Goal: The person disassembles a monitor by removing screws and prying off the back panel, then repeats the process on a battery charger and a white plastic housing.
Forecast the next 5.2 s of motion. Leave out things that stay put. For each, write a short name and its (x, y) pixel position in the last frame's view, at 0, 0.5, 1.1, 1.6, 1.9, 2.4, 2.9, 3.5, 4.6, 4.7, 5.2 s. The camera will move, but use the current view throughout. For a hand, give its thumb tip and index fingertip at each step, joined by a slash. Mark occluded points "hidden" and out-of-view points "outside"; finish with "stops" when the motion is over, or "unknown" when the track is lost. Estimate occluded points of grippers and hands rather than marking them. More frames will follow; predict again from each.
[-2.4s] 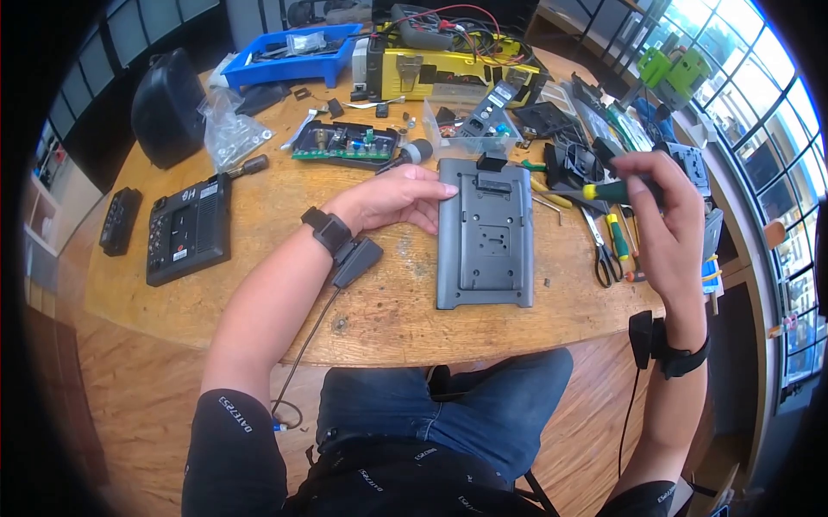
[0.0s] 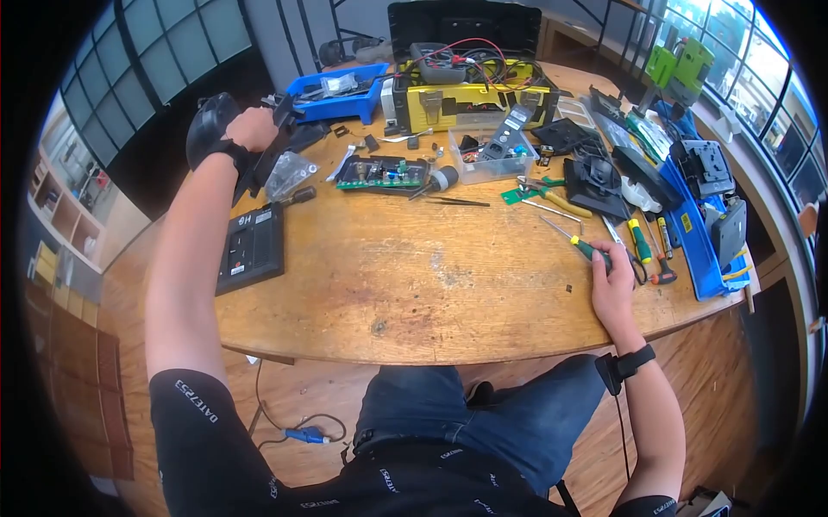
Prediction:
green and yellow screwdriver: (578, 243) (579, 243) (579, 244) (579, 244) (579, 245) (578, 244) (578, 244) (577, 245) (730, 204) (728, 202) (761, 200)
dark monitor housing with battery plate: (272, 145) (297, 132) (300, 141) (284, 157) stops
black device marked H8: (251, 247) (251, 247) (251, 247) (251, 247) (224, 253) (214, 240) (203, 236) (221, 226) stops
grey battery charger with label: (730, 233) (730, 233) (730, 233) (730, 233) (730, 233) (730, 233) (730, 233) (730, 233) (721, 212) (720, 212) (739, 232)
left hand: (269, 125)/(265, 121) (289, 138)/(286, 142) (301, 157)/(288, 152) (296, 252)/(272, 202) (276, 263)/(263, 221) (251, 248)/(244, 211) (260, 216)/(246, 182) (300, 206)/(295, 178) (465, 196)/(483, 214) stops
right hand: (596, 254)/(596, 247) (596, 253)/(595, 247) (596, 254)/(595, 247) (598, 254)/(595, 247) (598, 254)/(595, 247) (597, 254)/(595, 248) (595, 254)/(594, 248) (593, 256)/(594, 246) (708, 214)/(734, 218) (714, 216)/(733, 216) (762, 214)/(766, 206)

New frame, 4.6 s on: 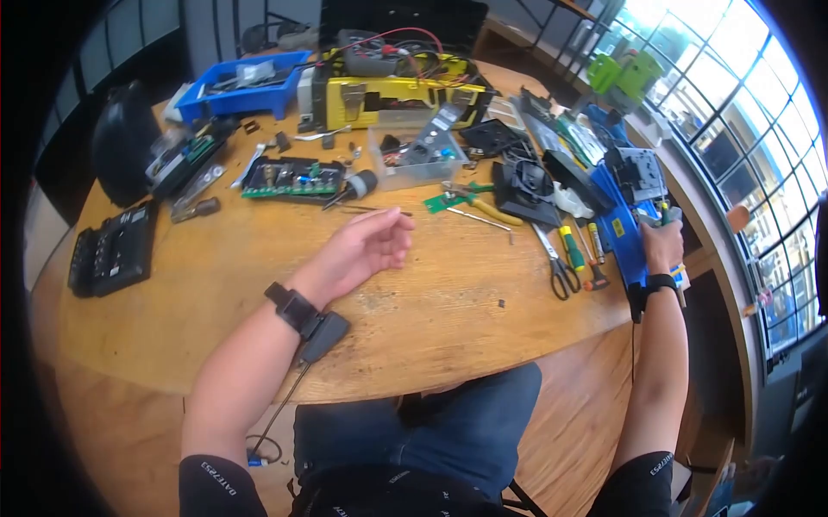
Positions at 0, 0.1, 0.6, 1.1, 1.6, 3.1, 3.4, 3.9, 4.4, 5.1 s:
green and yellow screwdriver: (666, 212) (664, 209) (699, 209) (692, 153) (532, 128) (520, 202) (486, 278) (469, 298) stops
grey battery charger with label: (657, 220) (656, 219) (674, 238) (608, 179) (459, 214) (422, 226) (421, 232) stops
left hand: (388, 208)/(409, 228) (389, 209)/(410, 228) (390, 209)/(410, 227) (408, 219)/(422, 210) (430, 263)/(432, 215) (397, 206)/(410, 199) (399, 230)/(404, 205) stops
right hand: (643, 221)/(669, 225) (649, 223)/(669, 222) (700, 222)/(704, 214) (666, 175)/(668, 171) (508, 163)/(512, 167) (515, 236)/(529, 216) (503, 301)/(504, 277) (482, 320)/(487, 298) stops

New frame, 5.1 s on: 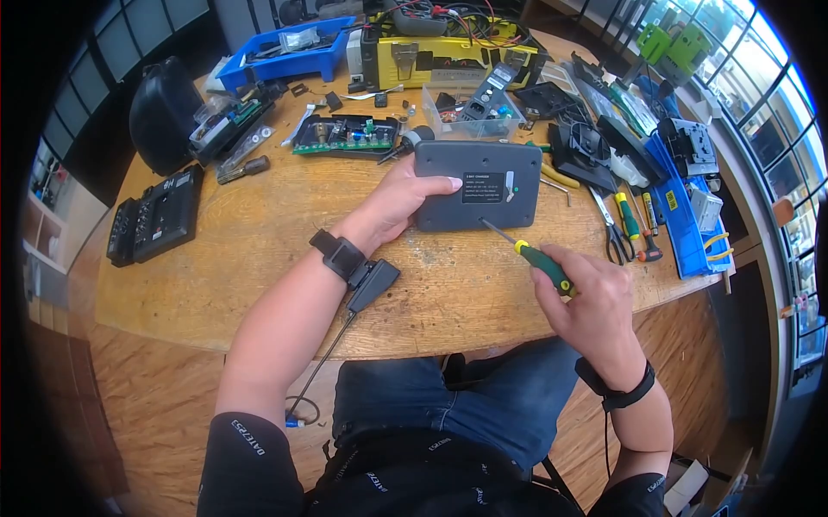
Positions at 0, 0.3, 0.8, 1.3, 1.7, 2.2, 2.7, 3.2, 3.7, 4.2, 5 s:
green and yellow screwdriver: (528, 252) (519, 251) (515, 244) stops
right hand: (537, 272)/(546, 253) (527, 274)/(540, 263) (521, 271)/(531, 252) (521, 254)/(534, 232) (519, 260)/(536, 230) (523, 257)/(537, 236) (524, 255)/(537, 234) (526, 261)/(536, 239) (529, 262)/(537, 234) (531, 264)/(536, 240) (524, 260)/(540, 237)

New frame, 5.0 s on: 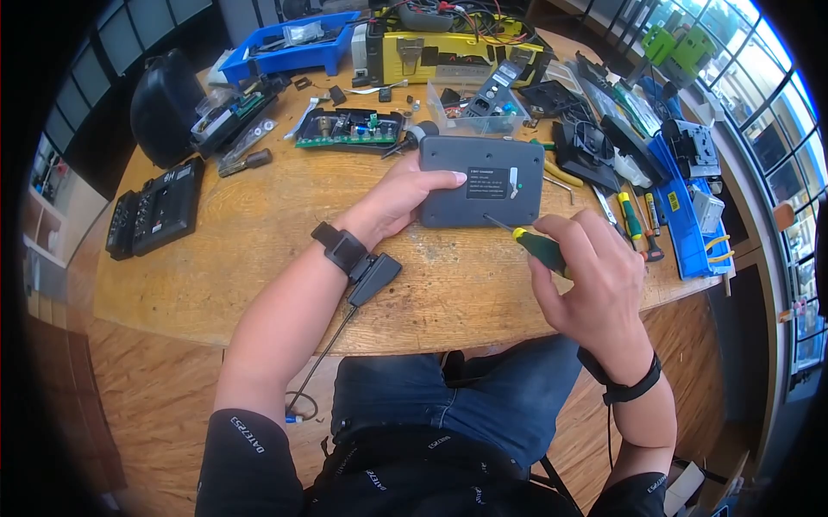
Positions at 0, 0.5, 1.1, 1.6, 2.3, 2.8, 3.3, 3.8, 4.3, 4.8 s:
green and yellow screwdriver: (525, 238) (524, 242) (523, 242) (524, 243) (523, 242) (523, 242) (525, 240) (519, 242) (518, 242) (551, 251)
right hand: (529, 257)/(546, 235) (536, 266)/(540, 239) (528, 261)/(539, 238) (530, 267)/(539, 241) (530, 263)/(535, 236) (535, 259)/(534, 237) (530, 264)/(535, 230) (527, 262)/(533, 238) (530, 261)/(528, 238) (560, 256)/(567, 243)

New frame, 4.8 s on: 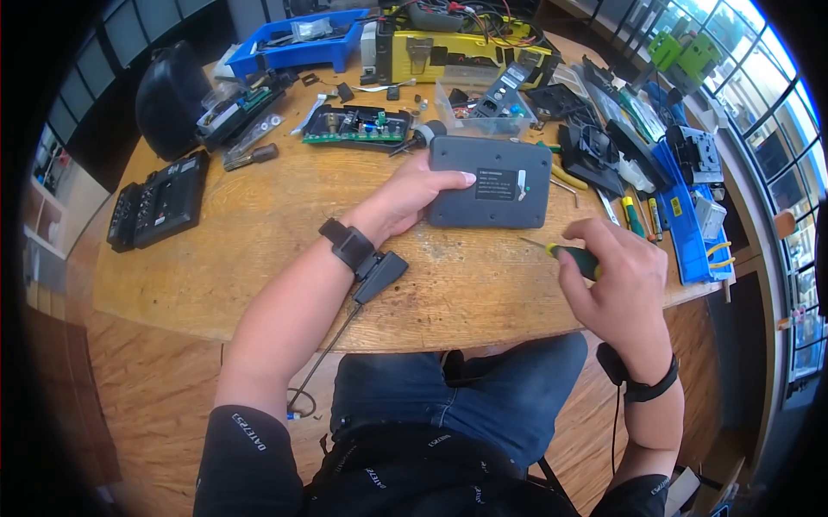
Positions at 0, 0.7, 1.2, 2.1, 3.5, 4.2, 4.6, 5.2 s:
green and yellow screwdriver: (558, 252) (584, 255) (590, 251) hidden (665, 217) (664, 207) (645, 223) (602, 205)
grey battery charger with label: (489, 182) (463, 133) (316, 95) (320, 98) (306, 103) stops
long black device marked LIQ: (634, 154) (634, 154) (634, 154) (634, 154) (637, 157) (644, 154) (606, 120) (490, 175)
left hand: (473, 175)/(474, 157) (437, 118)/(443, 117) (282, 88)/(297, 84) (321, 73)/(311, 76) (464, 168)/(479, 184) (463, 169)/(479, 184) (459, 155)/(485, 171) (447, 138)/(460, 139)
right hand: (567, 257)/(574, 245) (584, 248)/(592, 251) (583, 247)/(590, 250) (579, 245)/(586, 248) (665, 166)/(657, 182) (673, 170)/(666, 176) (656, 161)/(645, 165) (577, 170)/(575, 171)

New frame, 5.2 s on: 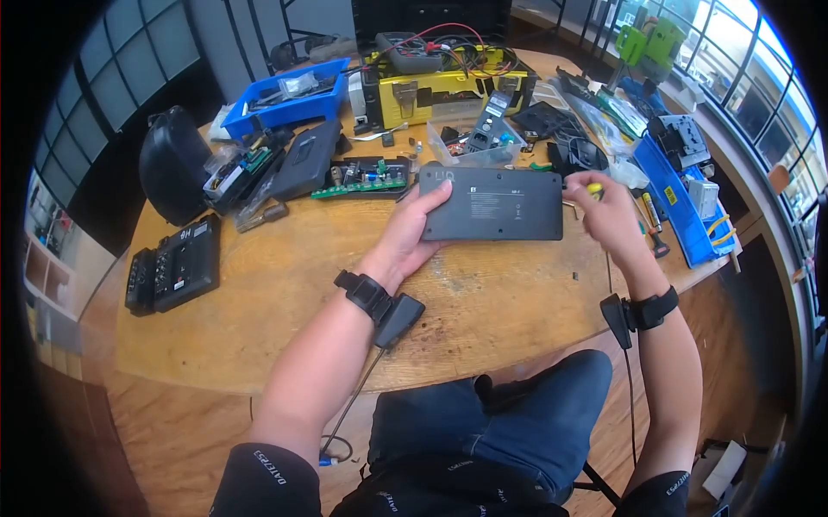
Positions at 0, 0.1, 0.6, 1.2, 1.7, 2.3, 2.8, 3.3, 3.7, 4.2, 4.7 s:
green and yellow screwdriver: (599, 213) (611, 210) (567, 198) (557, 194) (551, 191) (544, 186) (545, 178) (547, 182) (549, 183) (548, 183) (570, 195)
left hand: (448, 178)/(459, 176) (455, 182)/(460, 176) (467, 201)/(465, 186) stops
right hand: (570, 185)/(569, 187) (590, 167)/(588, 168) (575, 197)/(589, 179) (562, 199)/(579, 182) (561, 194)/(574, 182) (552, 185)/(562, 174) (554, 171)/(559, 147) (557, 180)/(567, 160) (556, 183)/(568, 158) (567, 179)/(572, 159) (589, 185)/(594, 174)

